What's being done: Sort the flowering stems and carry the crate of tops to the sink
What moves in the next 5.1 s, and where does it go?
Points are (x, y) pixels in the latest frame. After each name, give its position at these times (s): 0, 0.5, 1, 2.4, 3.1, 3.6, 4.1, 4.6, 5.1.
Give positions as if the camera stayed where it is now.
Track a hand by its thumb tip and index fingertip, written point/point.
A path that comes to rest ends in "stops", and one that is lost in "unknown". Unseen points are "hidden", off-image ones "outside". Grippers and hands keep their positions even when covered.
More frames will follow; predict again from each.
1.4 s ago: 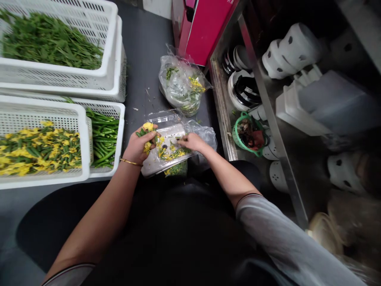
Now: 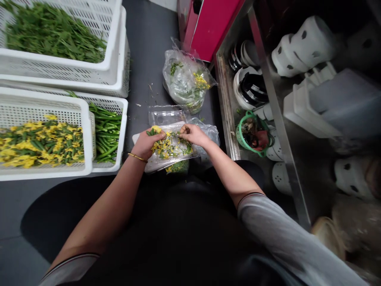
clear clamshell box with flower scraps: (170, 145) (170, 145) (170, 145) (175, 145) (178, 155) (164, 147) (170, 135) (173, 141) (164, 155)
clear clamshell box with yellow blossoms: (201, 80) (201, 80) (201, 80) (201, 80) (201, 80) (201, 80) (196, 99) (190, 122) (179, 147)
left hand: (167, 135)/(163, 134) (168, 135)/(165, 133) (166, 137)/(161, 135) (129, 138)/(121, 130) (150, 145)/(146, 141) (146, 136)/(143, 136) (153, 131)/(150, 133) (163, 140)/(161, 140) (158, 147)/(156, 145)
right hand: (180, 136)/(180, 135) (168, 138)/(170, 137) (181, 140)/(181, 137) (195, 143)/(195, 142) (189, 150)/(191, 152) (216, 100)/(215, 106) unknown

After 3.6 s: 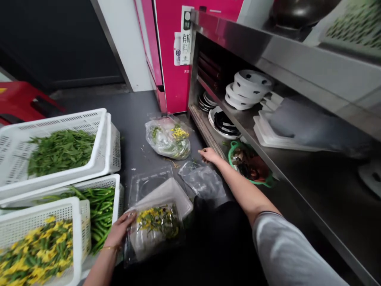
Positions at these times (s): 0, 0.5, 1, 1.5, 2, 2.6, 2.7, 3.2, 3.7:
clear clamshell box with flower scraps: (155, 225) (159, 202) (152, 229) (135, 270) (151, 235) (156, 228) (155, 223) (146, 194) (152, 133)
clear clamshell box with yellow blossoms: (179, 132) (178, 153) (177, 183) (173, 216) (167, 211) (162, 210) (159, 205) (149, 192) (152, 135)
left hand: (138, 214)/(137, 213) (144, 205)/(144, 205) (155, 212)/(154, 211) (147, 228)/(149, 222) (155, 220)/(145, 219) (146, 209)/(143, 207) (139, 206)/(135, 203) (128, 193)/(124, 188) (133, 131)/(132, 124)

